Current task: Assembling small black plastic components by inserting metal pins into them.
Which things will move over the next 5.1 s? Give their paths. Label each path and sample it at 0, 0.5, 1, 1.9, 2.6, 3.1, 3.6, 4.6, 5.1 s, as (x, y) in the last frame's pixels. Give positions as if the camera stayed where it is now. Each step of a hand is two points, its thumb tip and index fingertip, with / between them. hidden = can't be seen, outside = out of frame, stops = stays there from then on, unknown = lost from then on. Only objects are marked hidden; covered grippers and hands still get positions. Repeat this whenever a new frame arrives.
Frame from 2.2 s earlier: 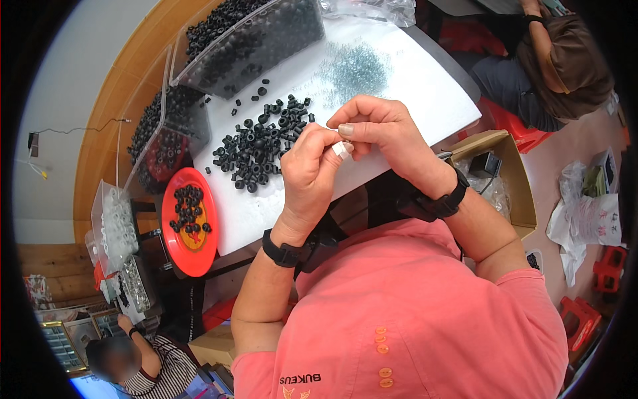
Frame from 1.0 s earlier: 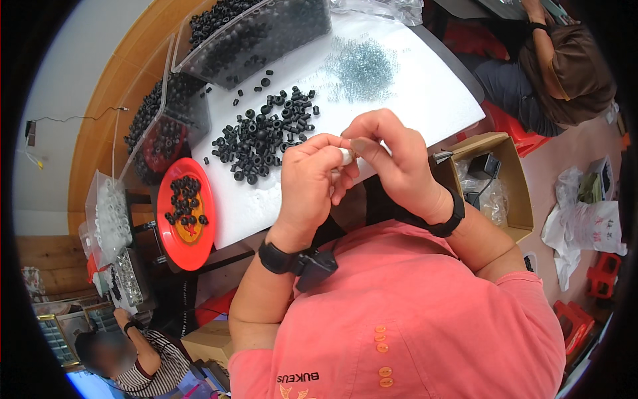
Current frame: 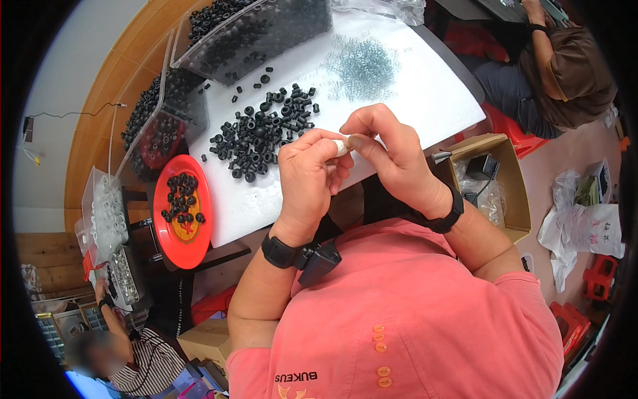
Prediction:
round black plastic housing: hidden hidden hidden hidden hidden hidden hidden (251, 123) (312, 172)
left hand: (335, 140)/(347, 141) (334, 155)/(338, 138) (345, 143)/(349, 142) (347, 148)/(343, 136) (346, 148)/(349, 137) (339, 151)/(351, 156) (334, 152)/(340, 152) (245, 128)/(245, 116) (304, 178)/(308, 161)
right hand: (357, 141)/(350, 131) (359, 140)/(353, 123) (361, 133)/(356, 118) (360, 131)/(356, 117) (360, 131)/(354, 117) (361, 136)/(360, 126) (371, 114)/(357, 107) (348, 146)/(347, 140) (348, 149)/(347, 143)

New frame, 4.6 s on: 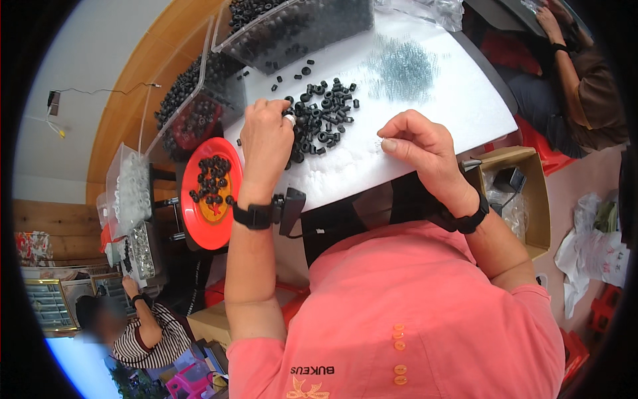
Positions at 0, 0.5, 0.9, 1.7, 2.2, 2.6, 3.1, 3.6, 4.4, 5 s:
small metal spring: (380, 143) (378, 143) (381, 144) (380, 149) (363, 163) hidden hidden hidden hidden hidden
round black plastic housing: (289, 112) (347, 165) (355, 167) (342, 168) (352, 170) (347, 170) (342, 170) (344, 173) stops
small black plastic plunger: hidden hidden hidden hidden hidden hidden (355, 112) (360, 114) (369, 140) (365, 135)
left hand: (283, 117)/(284, 105) (339, 171)/(345, 154) (334, 180)/(331, 164) (331, 171)/(340, 159) (349, 180)/(355, 162) (342, 170)/(350, 159) (336, 174)/(342, 161) (338, 178)/(345, 165) stops
right hand: (386, 143)/(385, 137) (385, 146)/(384, 140) (387, 147)/(387, 140) (386, 153)/(387, 147) (370, 164)/(369, 158) (350, 193)/(346, 172) (365, 112)/(363, 112) (367, 111)/(366, 109) (374, 137)/(373, 135) (376, 136)/(373, 134)

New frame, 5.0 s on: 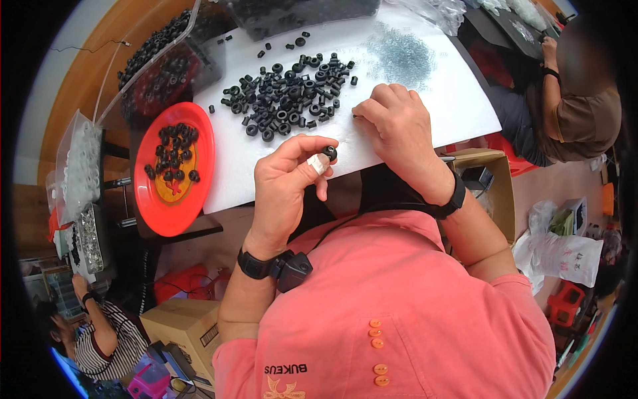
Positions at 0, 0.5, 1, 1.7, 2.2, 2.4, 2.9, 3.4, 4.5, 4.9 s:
round black plastic housing: (330, 154) (347, 140) (354, 139) (354, 148) stops
small black plastic plunger: (356, 116) (365, 116) (359, 125) (359, 132) (359, 136) (359, 137) (358, 138) (356, 137) (359, 143) (356, 143)
left hand: (324, 157)/(333, 142) (340, 144)/(349, 131) (349, 144)/(351, 130) (349, 145)/(354, 135) (350, 145)/(353, 136) (349, 146)/(351, 136) (344, 145)/(348, 134) (344, 146)/(347, 135) (347, 149)/(350, 140) (344, 149)/(350, 141)
right hand: (367, 118)/(365, 116) (368, 122)/(372, 113) (366, 125)/(366, 120) (356, 134)/(369, 135) (367, 136)/(368, 131) (366, 138)/(369, 131) (365, 138)/(360, 139) (367, 140)/(367, 136) (365, 151)/(374, 141) (355, 163)/(369, 148)

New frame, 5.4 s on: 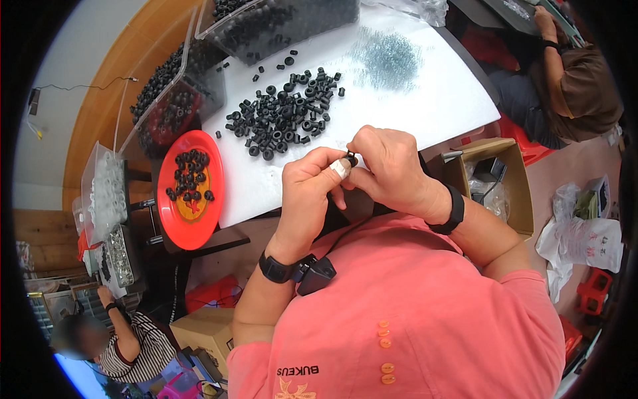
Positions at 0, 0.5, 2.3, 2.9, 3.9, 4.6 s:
round black plastic housing: (352, 162) (317, 165) hidden hidden hidden hidden
small black plastic plunger: (351, 155) (318, 160) hidden hidden hidden hidden
round black plastic housing: hidden hidden (327, 155) hidden (306, 160) (334, 157)
left hand: (343, 160)/(353, 157) (309, 170)/(316, 161) (318, 162)/(326, 148) (317, 166)/(321, 152) (304, 165)/(307, 146) (328, 159)/(333, 144)
right hand: (354, 165)/(364, 155) (349, 175)/(354, 158) (352, 145)/(352, 139) (334, 181)/(321, 166) (378, 130)/(375, 128) (363, 125)/(369, 121)

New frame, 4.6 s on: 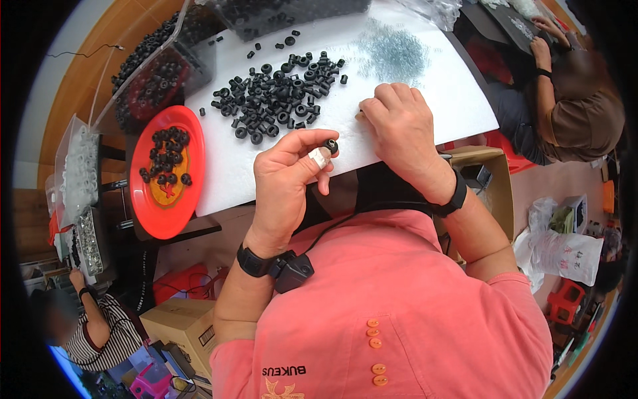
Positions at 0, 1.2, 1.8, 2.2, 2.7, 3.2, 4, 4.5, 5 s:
round black plastic housing: (331, 147) (333, 149) (335, 152) (333, 153) (339, 151) (340, 154) (340, 159) (336, 159) (337, 154)
small black plastic plunger: (360, 112) (338, 141) (338, 144) (335, 148) (341, 143) (342, 148) (341, 153) (340, 156) (338, 146)
left hand: (325, 148)/(331, 133) (331, 149)/(334, 140) (332, 150)/(335, 142) (330, 155)/(334, 144) (334, 153)/(343, 153) (336, 154)/(343, 158) (336, 160)/(343, 157) (332, 161)/(339, 157) (331, 154)/(339, 153)
right hand: (363, 116)/(371, 114) (348, 141)/(350, 138) (344, 150)/(351, 146) (341, 166)/(349, 158) (344, 154)/(358, 149) (337, 163)/(355, 150) (348, 158)/(355, 151) (348, 160)/(355, 158) (340, 157)/(352, 150)

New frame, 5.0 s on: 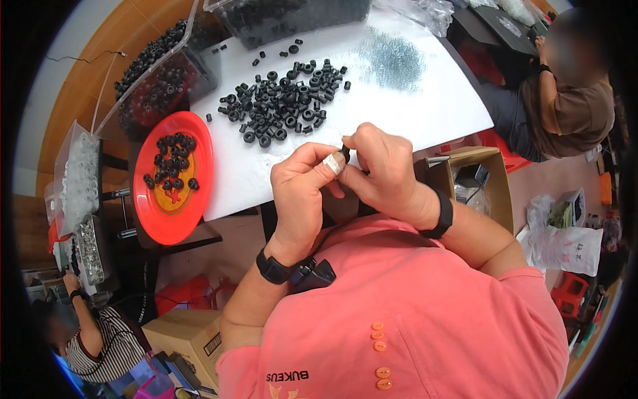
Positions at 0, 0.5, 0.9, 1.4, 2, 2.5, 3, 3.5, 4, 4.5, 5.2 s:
round black plastic housing: (344, 156) (352, 157) (357, 149) (362, 141) (356, 140) hidden hidden hidden hidden hidden hidden
left hand: (338, 156)/(345, 156) (341, 160)/(345, 157) (342, 160)/(356, 144) (348, 149)/(358, 138) (346, 144)/(354, 135) (356, 146)/(360, 137) (360, 145)/(358, 138) (250, 146)/(249, 131) (364, 133)/(369, 120) (270, 161)/(271, 148) (326, 158)/(328, 148)
right hand: (346, 159)/(358, 151) (349, 162)/(362, 148) (358, 151)/(368, 139) (368, 135)/(367, 133) (364, 132)/(366, 131) (373, 129)/(376, 130) (377, 134)/(380, 132) (394, 163)/(396, 147) (428, 94)/(432, 95) (421, 94)/(419, 90) (404, 122)/(404, 114)

